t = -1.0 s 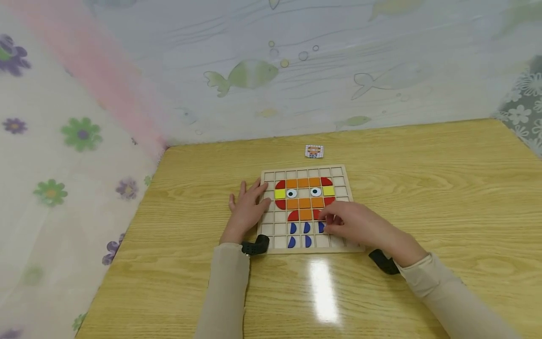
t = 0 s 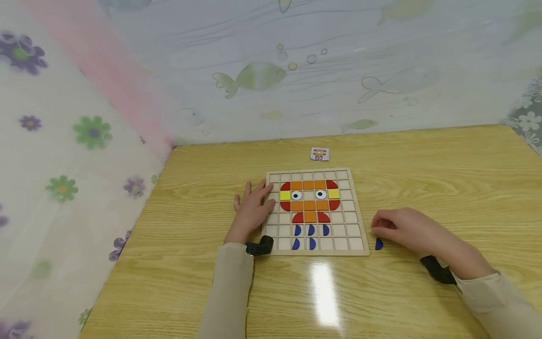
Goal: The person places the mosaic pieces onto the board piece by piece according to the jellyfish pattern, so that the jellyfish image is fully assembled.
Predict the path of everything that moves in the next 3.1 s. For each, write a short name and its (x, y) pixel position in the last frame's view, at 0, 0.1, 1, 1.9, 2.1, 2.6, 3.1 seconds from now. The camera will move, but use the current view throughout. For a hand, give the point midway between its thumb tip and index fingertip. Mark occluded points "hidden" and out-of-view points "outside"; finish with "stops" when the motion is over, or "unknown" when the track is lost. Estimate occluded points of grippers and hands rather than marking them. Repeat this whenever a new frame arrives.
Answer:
blue semicircle mosaic tile: (379, 244) (379, 244) (382, 239) (363, 222) (351, 224) (329, 235) (328, 244)
right hand: (368, 232) (371, 234) (378, 239) (357, 225) (347, 227) (325, 237) (322, 241)

